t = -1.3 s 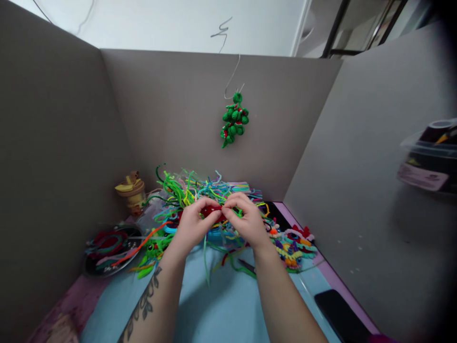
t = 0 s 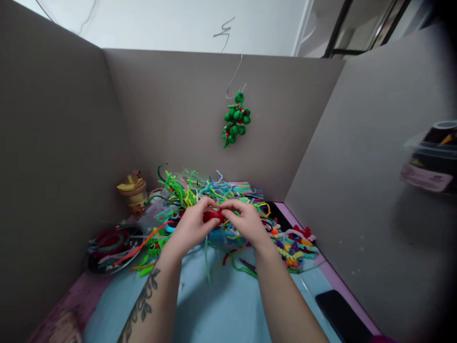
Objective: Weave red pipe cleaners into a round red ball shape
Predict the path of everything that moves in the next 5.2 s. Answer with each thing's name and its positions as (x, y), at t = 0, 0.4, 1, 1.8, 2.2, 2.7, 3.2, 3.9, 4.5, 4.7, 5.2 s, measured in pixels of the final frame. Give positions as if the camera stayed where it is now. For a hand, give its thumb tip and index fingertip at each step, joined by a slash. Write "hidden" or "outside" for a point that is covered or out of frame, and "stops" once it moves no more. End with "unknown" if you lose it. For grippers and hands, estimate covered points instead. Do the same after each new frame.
red woven pipe cleaner ball: (214, 216) (216, 218) (215, 217) (220, 213) (220, 218) (221, 218) (217, 217) (224, 209) (216, 199) stops
left hand: (218, 220)/(218, 211) (221, 222)/(218, 210) (220, 215)/(214, 207) (218, 209)/(214, 206) (224, 215)/(221, 215) (224, 217)/(219, 210) (221, 215)/(217, 211) (223, 215)/(221, 196) (208, 195)/(214, 191) (211, 197)/(216, 191) (211, 197)/(216, 192)
right hand: (224, 212)/(218, 210) (224, 209)/(228, 205) (225, 210)/(226, 213) (222, 213)/(220, 205) (223, 207)/(224, 211) (227, 209)/(225, 213) (224, 217)/(224, 219) (230, 202)/(225, 206) (230, 200)/(226, 201) (230, 199)/(228, 203) (229, 204)/(228, 208)

